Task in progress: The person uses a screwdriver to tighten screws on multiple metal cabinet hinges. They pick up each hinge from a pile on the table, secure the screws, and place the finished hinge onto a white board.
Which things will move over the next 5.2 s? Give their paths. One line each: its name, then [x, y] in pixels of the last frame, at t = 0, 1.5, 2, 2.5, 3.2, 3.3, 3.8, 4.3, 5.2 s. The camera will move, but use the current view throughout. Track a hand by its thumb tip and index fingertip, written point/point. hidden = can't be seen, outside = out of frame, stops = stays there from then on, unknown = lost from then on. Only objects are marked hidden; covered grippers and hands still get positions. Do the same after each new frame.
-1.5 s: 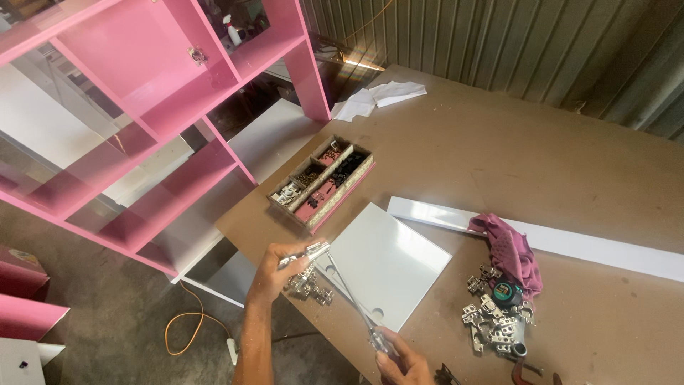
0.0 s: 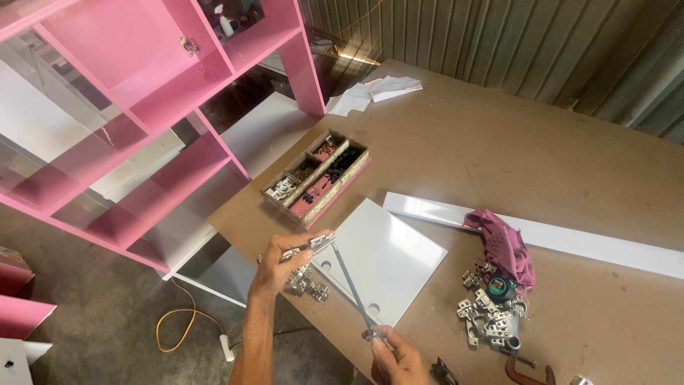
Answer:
purple-handled screwdriver: [366, 315] [366, 318] [390, 282] [390, 270] [391, 272] stops
metal cabinet hinge: [309, 246] [301, 253] [293, 254] [291, 262] [291, 264] [290, 266] [290, 264] [289, 265] [286, 278]
left hand: [312, 254]/[328, 233] [305, 258]/[312, 234] [299, 257]/[291, 228] [302, 274]/[302, 241] [302, 279]/[299, 245] [299, 279]/[296, 246] [301, 279]/[299, 246] [300, 279]/[298, 246] [281, 289]/[290, 251]
right hand: [371, 340]/[362, 341] [386, 337]/[370, 343] [438, 285]/[438, 287] [425, 284]/[444, 267] [431, 277]/[446, 257] [433, 275]/[443, 254] [425, 284]/[443, 260] [423, 286]/[433, 264] [433, 280]/[424, 276]

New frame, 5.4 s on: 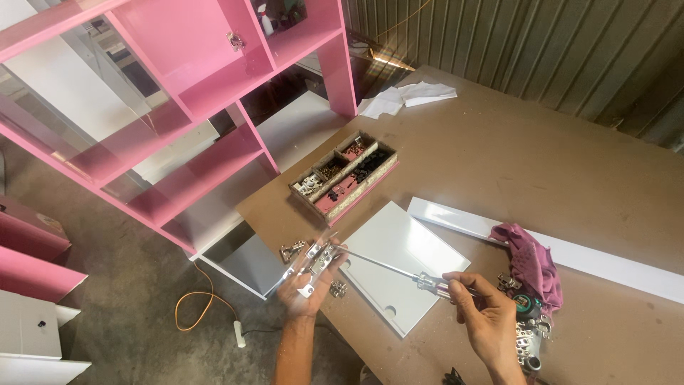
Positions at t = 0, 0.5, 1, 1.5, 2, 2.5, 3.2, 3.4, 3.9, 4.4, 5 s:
purple-handled screwdriver: [415, 277] [415, 281] [386, 302] [383, 308] [378, 296] [508, 347] [506, 299] [538, 283] [459, 259] [439, 258] [397, 312]
metal cabinet hinge: [315, 266] [319, 257] [318, 252] [320, 247] [324, 243] [308, 269] [311, 250] [312, 252] [312, 252] [312, 252] hidden
metal cabinet hinge: hidden hidden hidden hidden hidden hidden [497, 324] [485, 292] [410, 280] [400, 283] [340, 252]
left hand: [308, 280]/[319, 243] [318, 278]/[335, 238] [302, 243]/[341, 245] [313, 272]/[347, 236] [325, 251]/[347, 232] [297, 264]/[298, 262] [309, 255]/[305, 244] [352, 262]/[357, 257] [411, 286]/[407, 267] [388, 282]/[406, 256] [349, 272]/[350, 230]
right hand: [454, 285]/[445, 280] [440, 304]/[436, 282] [407, 341]/[407, 309] [399, 339]/[396, 315] [391, 324]/[390, 303] [501, 369]/[494, 348] [491, 311]/[499, 316] [503, 279]/[500, 286] [436, 269]/[423, 259] [411, 283]/[412, 279] [425, 354]/[410, 331]

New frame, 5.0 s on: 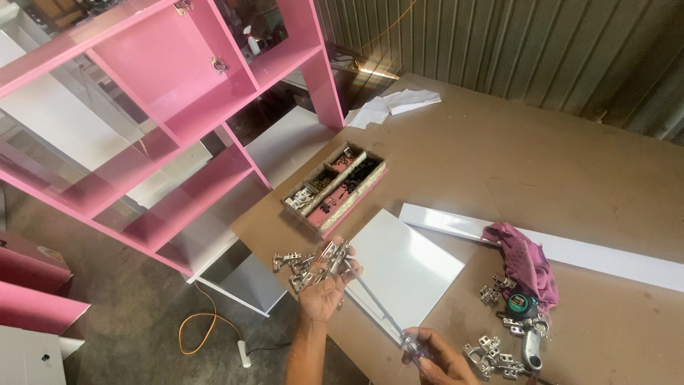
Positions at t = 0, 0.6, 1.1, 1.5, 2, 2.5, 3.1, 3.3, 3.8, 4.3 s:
purple-handled screwdriver: [389, 319] [387, 318] [401, 319] [421, 290] [417, 290] [419, 289] [418, 293] [422, 291] [420, 299] [426, 295]
metal cabinet hinge: [326, 263] [324, 260] [332, 262] [331, 260] [322, 264] [319, 268] [318, 273] [321, 272] [319, 274] [315, 272]
left hand: [336, 282]/[335, 240] [328, 267]/[336, 239] [341, 283]/[355, 246] [345, 277]/[342, 243] [337, 278]/[336, 241] [334, 282]/[331, 242] [332, 286]/[333, 253] [334, 287]/[334, 255] [332, 292]/[332, 255] [318, 291]/[326, 254]
right hand: [419, 359]/[403, 337] [419, 353]/[400, 334] [431, 345]/[411, 350] [500, 299]/[471, 306] [485, 301]/[471, 300] [470, 309]/[477, 292] [479, 302]/[483, 285] [484, 307]/[490, 286] [475, 305]/[471, 295] [474, 306]/[466, 302]

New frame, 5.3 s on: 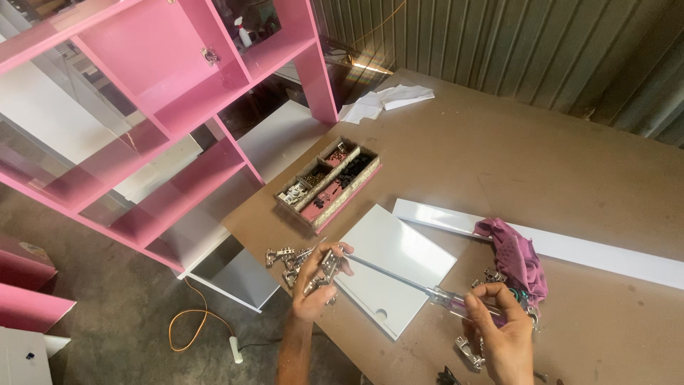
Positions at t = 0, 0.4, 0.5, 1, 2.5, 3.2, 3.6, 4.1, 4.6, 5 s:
purple-handled screwdriver: [424, 290] [420, 296] [421, 297] [422, 282] [418, 280] [415, 282] [409, 278] [404, 277] [403, 275] [397, 279]
metal cabinet hinge: [322, 272] [320, 269] [322, 271] [320, 272] [317, 276] [311, 276] [304, 278] [300, 278] [299, 274] [293, 270]
left hand: [333, 292]/[342, 257] [327, 292]/[338, 259] [327, 291]/[337, 258] [330, 293]/[337, 258] [327, 294]/[328, 263] [322, 295]/[324, 261] [315, 298]/[318, 263] [311, 301]/[314, 263] [310, 295]/[314, 261] [304, 293]/[311, 259]
right hand: [468, 296]/[472, 301] [450, 321]/[449, 307] [449, 327]/[448, 309] [471, 288]/[487, 275] [466, 285]/[481, 268] [458, 312]/[471, 272] [457, 301]/[464, 273] [450, 298]/[455, 279] [448, 291]/[456, 282] [442, 294]/[440, 293]

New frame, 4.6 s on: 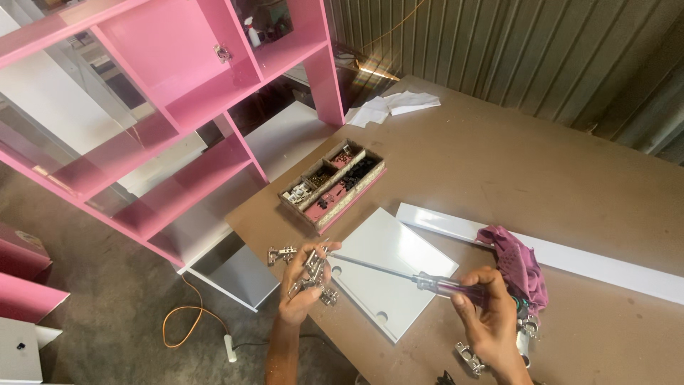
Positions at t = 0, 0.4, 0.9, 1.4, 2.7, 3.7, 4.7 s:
purple-handled screwdriver: [410, 278] [404, 282] [407, 276] [402, 284] [378, 304] [376, 319] [370, 310]
metal cabinet hinge: [309, 272] [303, 267] [308, 264] [303, 269] [311, 252] [323, 254] [320, 245]
left hand: [319, 293]/[324, 260] [313, 290]/[321, 257] [315, 287]/[325, 254] [310, 294]/[322, 260] [311, 266]/[311, 255] [328, 262]/[345, 251] [319, 252]/[325, 245]
right hand: [455, 295]/[463, 286] [448, 299]/[446, 297] [451, 295]/[462, 287] [437, 311]/[449, 287] [400, 342]/[400, 312] [388, 352]/[390, 341] [387, 343]/[381, 330]

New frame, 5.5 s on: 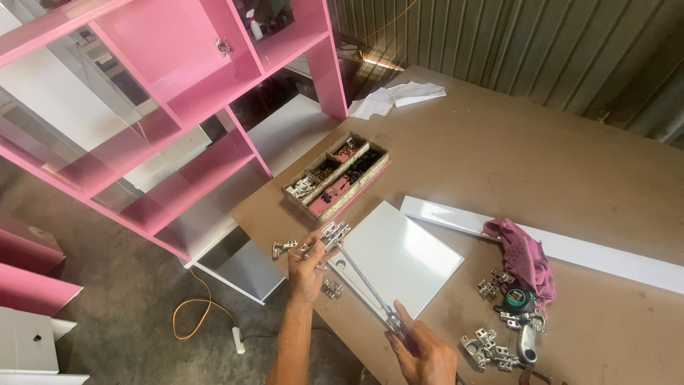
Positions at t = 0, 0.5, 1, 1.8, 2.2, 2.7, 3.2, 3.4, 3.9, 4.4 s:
purple-handled screwdriver: [378, 301] [384, 318] [394, 293] [389, 305] [401, 294] [497, 343] [475, 323] [499, 323] [458, 313] [430, 324]
metal cabinet hinge: [326, 237] [321, 248] [318, 244] [310, 255] [306, 252] [308, 255] [308, 257] [308, 257] hidden hidden
metal cabinet hinge: hidden hidden hidden hidden hidden hidden [486, 341] [486, 342] [408, 315] [397, 333]
left hand: [321, 242]/[327, 239] [323, 253]/[329, 235] [320, 252]/[321, 231] [312, 260]/[313, 243] [307, 255]/[306, 255] [305, 259]/[294, 256] [311, 295]/[315, 286] [340, 314]/[346, 307] [408, 328]/[384, 278] [422, 353]/[403, 294]
right hand: [390, 334]/[397, 303] [410, 331]/[393, 346] [459, 303]/[424, 318] [418, 328]/[419, 326] [423, 318]/[410, 311] [492, 356]/[503, 345] [471, 342]/[484, 338] [479, 337]/[488, 339] [405, 335]/[412, 320] [405, 351]/[405, 335]

